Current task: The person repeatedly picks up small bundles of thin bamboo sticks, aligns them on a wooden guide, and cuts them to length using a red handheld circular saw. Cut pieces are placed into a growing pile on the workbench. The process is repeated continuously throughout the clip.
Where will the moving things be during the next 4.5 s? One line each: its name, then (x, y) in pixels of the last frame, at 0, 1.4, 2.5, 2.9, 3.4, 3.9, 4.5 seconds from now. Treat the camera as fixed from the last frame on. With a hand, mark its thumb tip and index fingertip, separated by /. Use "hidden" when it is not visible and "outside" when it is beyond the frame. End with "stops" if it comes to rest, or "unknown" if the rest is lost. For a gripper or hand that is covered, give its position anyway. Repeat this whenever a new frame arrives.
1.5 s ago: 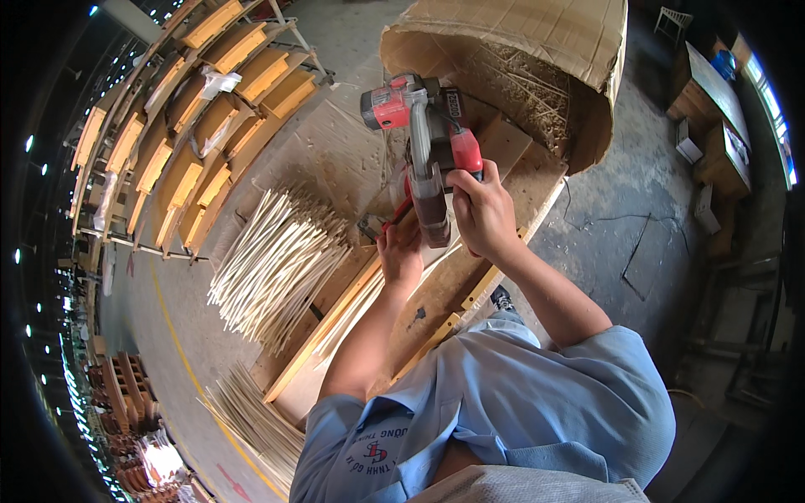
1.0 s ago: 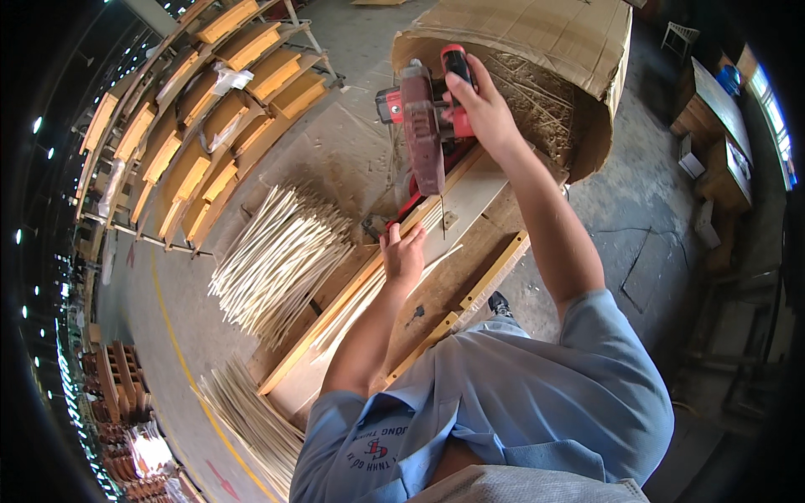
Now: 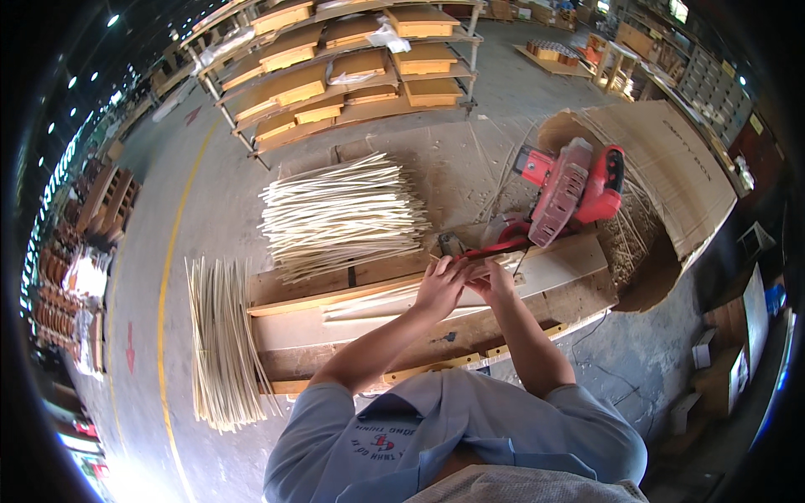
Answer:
bundle of thin bamboo sticks: (392, 297) (316, 216) hidden hidden hidden hidden hidden
single thin bamboo stick: (398, 316) (398, 316) (398, 316) (401, 314) (392, 310) (369, 263) hidden
bundle of thin bamboo sticks: hidden hidden hidden (237, 332) (244, 336) (276, 298) (392, 228)
left hand: (461, 286)/(471, 265) (326, 211)/(321, 205) (242, 351)/(240, 352) (238, 360)/(239, 362) (246, 359)/(250, 364) (289, 329)/(299, 326) (258, 351)/(251, 357)
right hand: (480, 258)/(470, 257) (415, 267)/(421, 272) (406, 266)/(415, 269) (442, 311)/(439, 305) (439, 305)/(440, 301) (374, 296)/(366, 307) (383, 262)/(375, 266)

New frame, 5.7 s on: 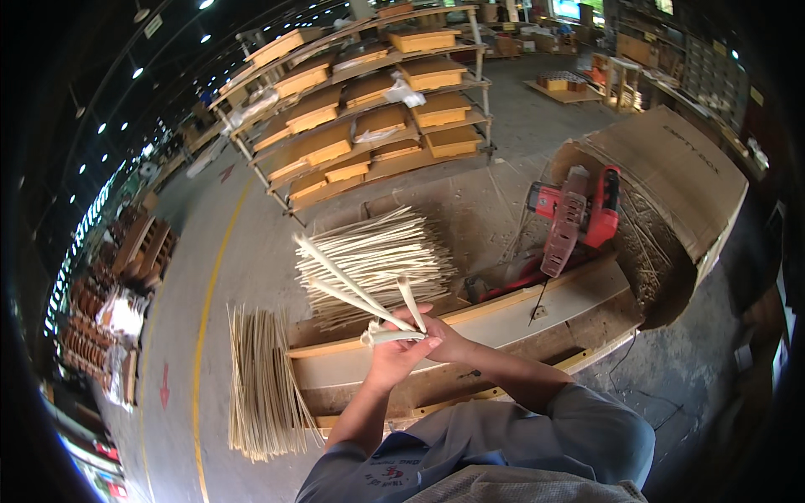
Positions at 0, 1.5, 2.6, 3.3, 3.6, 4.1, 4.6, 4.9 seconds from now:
bundle of thin bamboo sticks: (375, 311) (414, 292) (458, 251) (417, 300) (343, 279) (401, 274) (382, 279) (444, 347)
left hand: (433, 341)/(423, 306) (452, 305)/(460, 308) (399, 276)/(412, 269) (437, 286)/(430, 279) (354, 252)/(365, 290) (450, 296)/(441, 315) (430, 319)/(428, 316) (457, 352)/(453, 334)
right hand: (400, 347)/(396, 320) (436, 337)/(439, 333) (433, 282)/(436, 301) (398, 329)/(393, 358) (414, 322)/(416, 288) (420, 335)/(425, 326) (448, 324)/(460, 327) (499, 344)/(503, 343)

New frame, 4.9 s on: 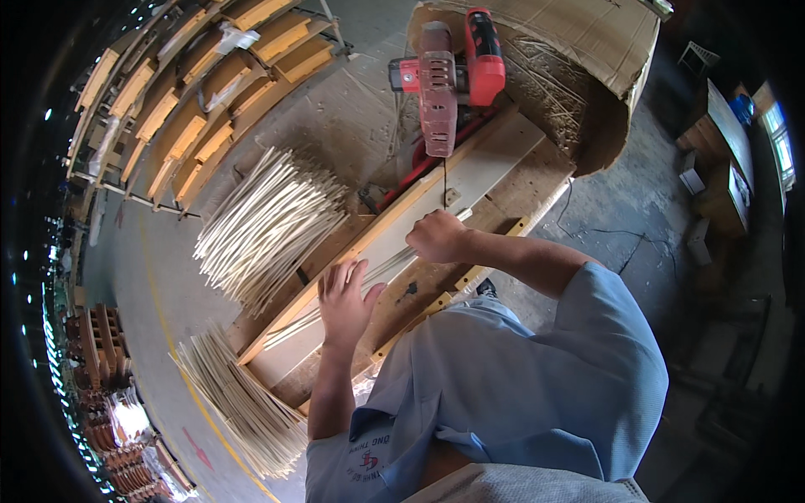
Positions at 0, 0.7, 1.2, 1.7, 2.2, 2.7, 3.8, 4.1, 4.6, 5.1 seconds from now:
bundle of thin bamboo sticks: (367, 278) (388, 256) (387, 249) (386, 246) (386, 245) (384, 245) (380, 247) (373, 247) (362, 260) (362, 259)
left hand: (379, 282)/(364, 265) (379, 271)/(372, 284) (375, 263)/(371, 283) (373, 260)/(369, 279) (373, 260)/(369, 279) (374, 259)/(369, 279) (371, 261)/(363, 277) (362, 257)/(351, 265) (416, 226)/(416, 215) (426, 212)/(429, 200)
right hand: (422, 249)/(426, 245) (420, 244)/(413, 222) (421, 236)/(415, 210) (421, 229)/(415, 208) (422, 226)/(419, 206) (422, 220)/(427, 193) (425, 218)/(434, 186) (424, 219)/(435, 186) (424, 221)/(436, 182) (435, 217)/(436, 185)

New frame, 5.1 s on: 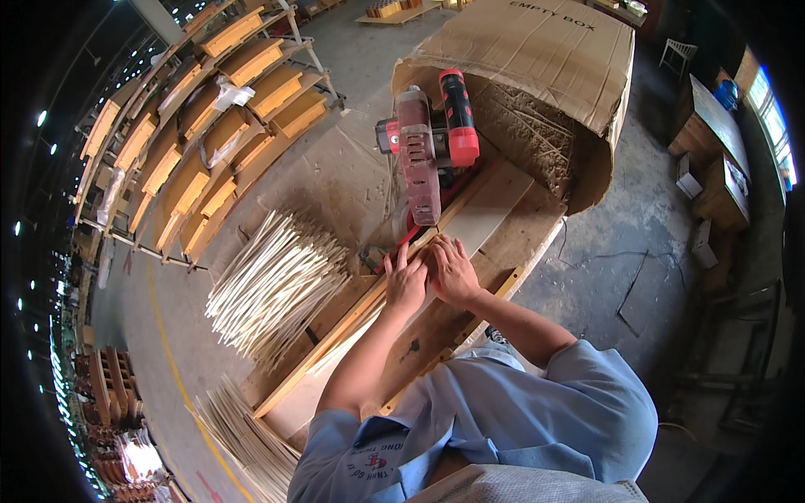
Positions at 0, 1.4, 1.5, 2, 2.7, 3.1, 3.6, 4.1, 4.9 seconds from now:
right hand: (433, 275)/(431, 244) (449, 246)/(449, 242) (449, 245)/(449, 241) stops

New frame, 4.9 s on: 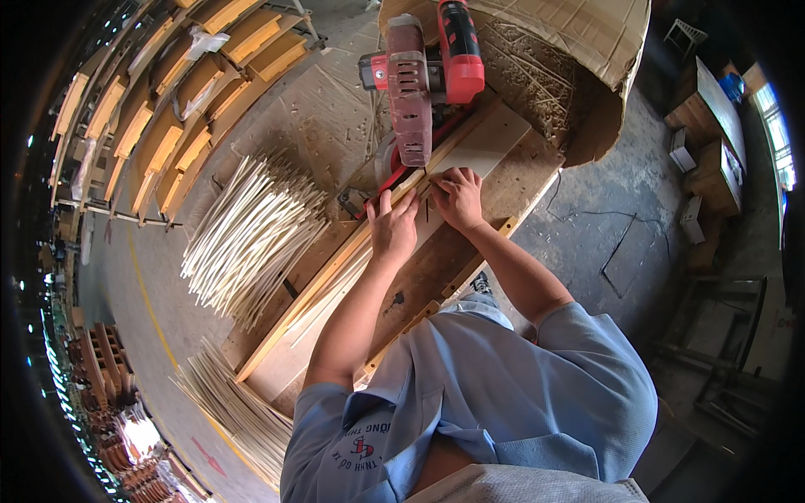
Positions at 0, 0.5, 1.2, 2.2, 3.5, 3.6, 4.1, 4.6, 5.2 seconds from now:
right hand: (433, 189)/(432, 180) (433, 190)/(432, 179) (439, 186)/(437, 182) (437, 188)/(436, 185) (435, 193)/(432, 181) (432, 199)/(427, 182) (432, 212)/(424, 188) stops

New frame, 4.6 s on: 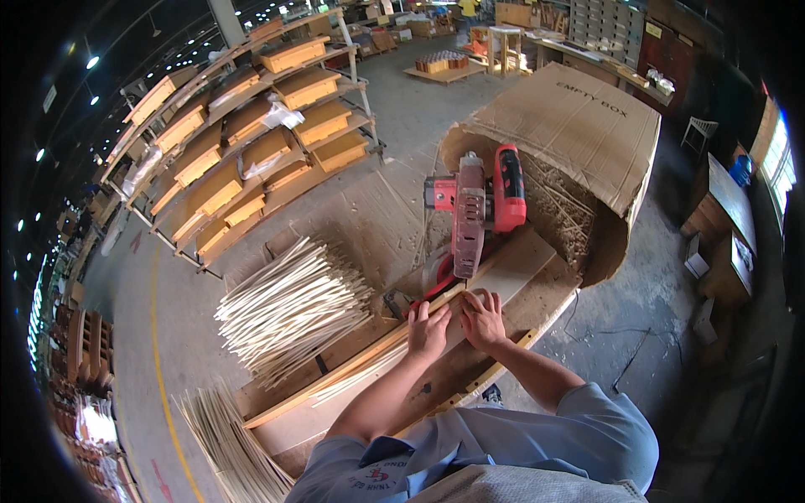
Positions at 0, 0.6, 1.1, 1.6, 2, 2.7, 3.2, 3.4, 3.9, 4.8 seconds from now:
red circular chop saw: (477, 206) (477, 206) (477, 206) (472, 207) (471, 213) (475, 234) stops
right hand: (462, 317)/(461, 297) (463, 316)/(462, 296) (461, 316)/(459, 297) (496, 156)/(504, 151) (485, 147)/(485, 155) (491, 227)/(488, 221) (493, 260)/(489, 248) (493, 264)/(489, 251) (494, 272)/(491, 259) (492, 255)/(505, 221)

